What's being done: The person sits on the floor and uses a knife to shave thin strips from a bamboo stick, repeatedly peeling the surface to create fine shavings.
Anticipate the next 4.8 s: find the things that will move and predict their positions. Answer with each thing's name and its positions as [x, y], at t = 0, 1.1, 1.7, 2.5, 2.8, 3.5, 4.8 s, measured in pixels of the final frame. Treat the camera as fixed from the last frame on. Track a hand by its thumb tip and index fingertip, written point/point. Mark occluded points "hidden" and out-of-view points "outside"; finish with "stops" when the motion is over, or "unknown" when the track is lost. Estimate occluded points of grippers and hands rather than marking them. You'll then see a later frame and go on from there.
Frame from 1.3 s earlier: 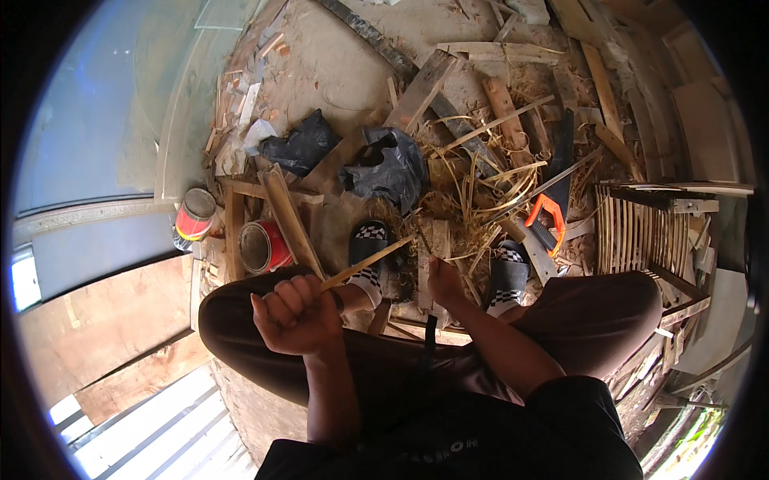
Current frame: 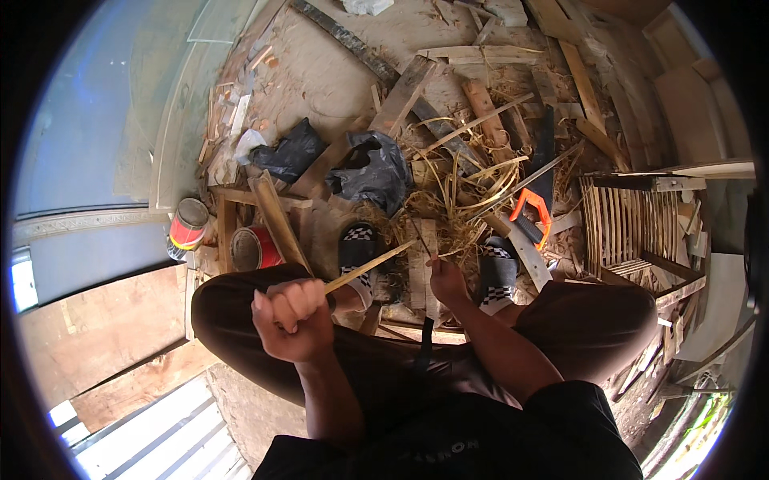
thin bamboo stick: [354, 274] [375, 281] [362, 277] [363, 283] [364, 280] stops
long knife: [424, 244] [431, 246] [412, 243] [377, 249] [376, 248] [375, 238] [401, 230]
left hand: [258, 292]/[290, 330] [312, 317]/[314, 332] [284, 299]/[312, 325] [268, 311]/[314, 331] [271, 311]/[318, 330] [267, 306]/[315, 328] [269, 299]/[316, 323]
right hand: [432, 257]/[431, 268] [433, 259]/[435, 273] [418, 260]/[418, 268] [397, 281]/[400, 280] [398, 278]/[401, 278] [400, 271]/[400, 270] [417, 255]/[416, 270]

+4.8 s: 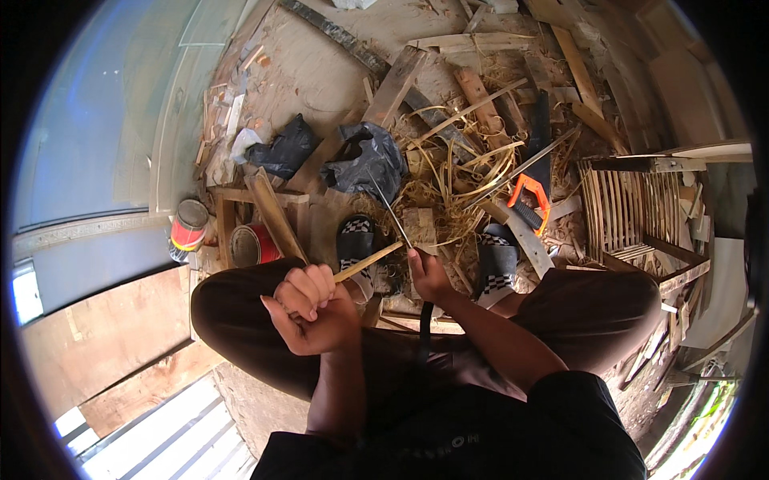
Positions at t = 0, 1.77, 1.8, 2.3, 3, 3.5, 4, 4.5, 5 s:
long knife: [398, 224] [403, 223] [403, 226] [425, 237] [420, 240] [415, 240] [417, 242] [425, 235] [412, 237]
left hand: [259, 297]/[308, 320] [277, 300]/[310, 326] [279, 301]/[309, 325] [273, 298]/[302, 319] [282, 300]/[304, 319] [281, 299]/[306, 320] [272, 294]/[300, 317] [268, 293]/[299, 317] [254, 293]/[285, 316]
right hand: [415, 249]/[415, 264] [423, 249]/[423, 271] [421, 251]/[421, 273] [425, 249]/[427, 267] [422, 252]/[424, 267] [420, 254]/[420, 268] [423, 253]/[425, 266] [430, 250]/[433, 270] [420, 252]/[421, 264]

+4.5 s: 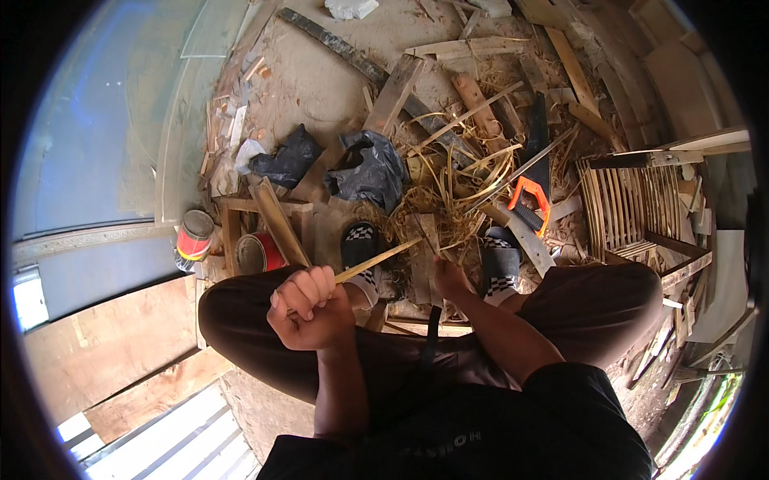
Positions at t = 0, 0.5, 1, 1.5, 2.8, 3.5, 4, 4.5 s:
thin bamboo stick: [361, 266] [347, 273] [351, 277] hidden [346, 274] [354, 271] [349, 273] [327, 269]
long knife: [427, 240] [414, 243] [404, 233] [427, 243] [422, 245] [428, 242] stops
right hand: [432, 255]/[436, 274] [422, 257]/[424, 268] [421, 255]/[421, 268] [427, 253]/[430, 265] [425, 257]/[428, 265] [431, 254]/[435, 261] [434, 255]/[440, 261] [437, 256]/[445, 262]

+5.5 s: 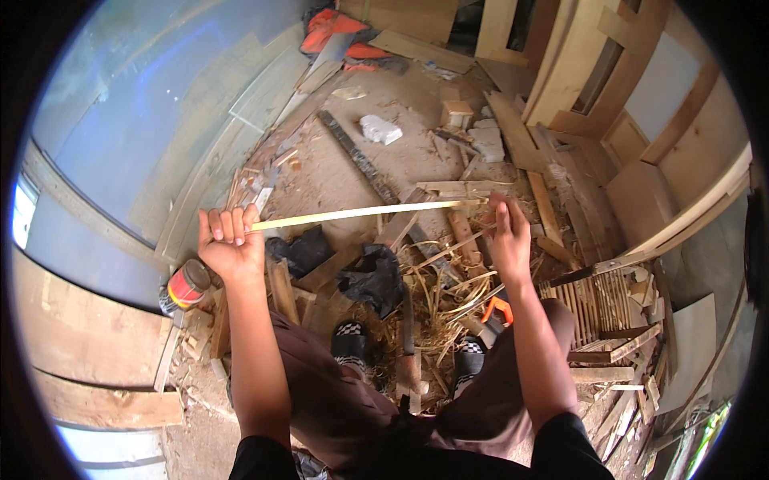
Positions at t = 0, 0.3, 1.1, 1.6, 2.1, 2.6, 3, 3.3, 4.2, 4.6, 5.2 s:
thin bamboo stick: [358, 212] [379, 212] [392, 189] [391, 189] [368, 251] [401, 252] [456, 241] [454, 234] [339, 287] [340, 304] [364, 339]
long knife: [408, 336] [408, 336] [408, 336] [408, 336] [408, 336] [408, 336] [408, 336] [408, 336] [408, 336] [408, 326] [441, 313]
left hand: [201, 207]/[215, 237] [224, 187]/[235, 216] [318, 173]/[326, 169] [304, 175]/[310, 169] [356, 193]/[362, 188] [387, 209]/[397, 204] [404, 215]/[407, 214] [408, 243]/[417, 235] [307, 255]/[317, 273] [317, 277]/[324, 293] [318, 342]/[330, 348]
right hand: [499, 204]/[491, 199] [502, 214]/[501, 210] [523, 216]/[519, 219] [542, 216]/[537, 220] [482, 238]/[479, 230] [407, 299]/[407, 289] [451, 245]/[444, 253] [497, 227]/[489, 228] [405, 343]/[418, 351] [404, 365]/[421, 356] [462, 357]/[467, 358]

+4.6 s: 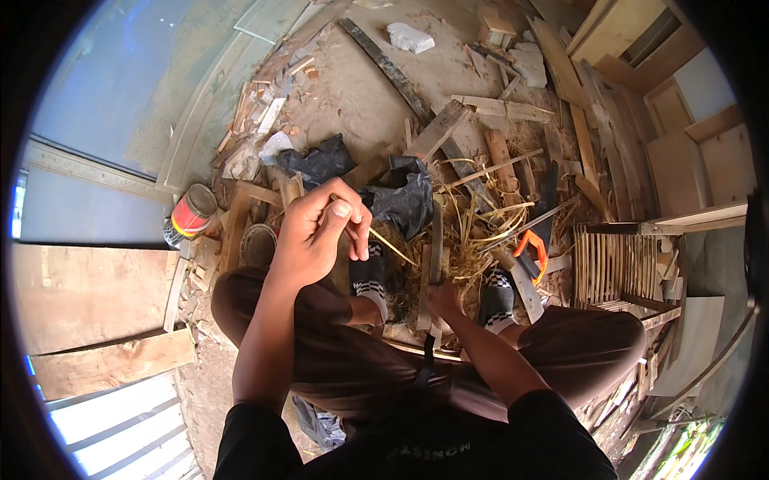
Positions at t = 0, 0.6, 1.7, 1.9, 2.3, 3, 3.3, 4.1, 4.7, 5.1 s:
thin bamboo stick: [376, 235] [402, 278] [413, 276] [407, 276] [420, 272] [416, 266] [414, 269] [419, 257] [423, 261] [421, 263]
long knife: [436, 254] [485, 249] hidden hidden [435, 289] [455, 280] [454, 281] [461, 276] [440, 275] [453, 280]
left hand: [347, 198]/[353, 220] [344, 284]/[358, 289] [340, 320]/[361, 304] [342, 316]/[355, 301] [355, 297]/[373, 295] [353, 293]/[372, 285] [344, 289]/[366, 281] [324, 278]/[373, 279] [334, 281]/[373, 277] [328, 275]/[368, 275]
right hand: [425, 295]/[444, 286] [494, 297]/[498, 298] [452, 334]/[451, 343] [443, 329]/[442, 340] [440, 323]/[441, 332] [446, 305]/[446, 322] [447, 304]/[447, 322] [453, 304]/[454, 320] [442, 306]/[443, 322] [447, 304]/[447, 320]

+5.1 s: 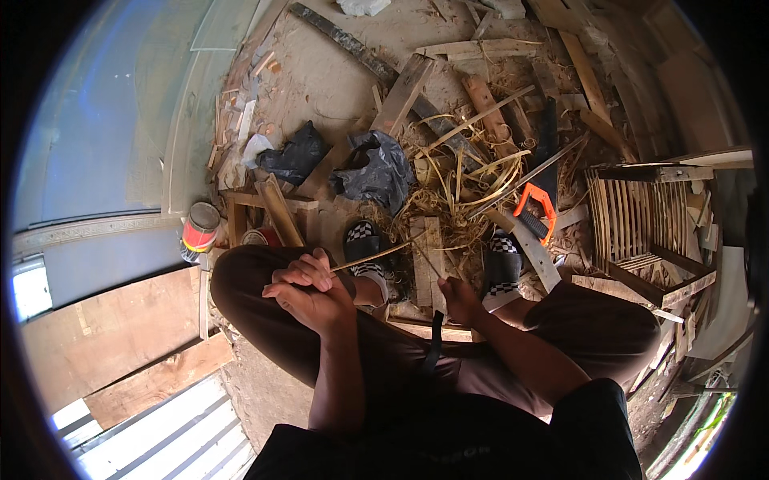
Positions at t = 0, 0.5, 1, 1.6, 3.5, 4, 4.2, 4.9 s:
thin bamboo stick: [357, 262] [346, 262] [349, 267] [349, 273] [344, 275] [345, 269] stops
long knife: [428, 259] [433, 254] [436, 255] [406, 258] [395, 260] [429, 247] [394, 257] [403, 259]
left hand: [258, 296]/[301, 286] [249, 296]/[289, 286] [251, 298]/[293, 287] [252, 311]/[303, 303] [247, 312]/[297, 313] [247, 307]/[298, 308] [247, 310]/[301, 306] [250, 311]/[301, 297]
right hand: [438, 279]/[446, 294] [440, 278]/[450, 292] [445, 275]/[455, 291] [427, 281]/[433, 292] [415, 286]/[418, 296] [433, 271]/[435, 283] [414, 286]/[414, 289] [421, 278]/[425, 288]

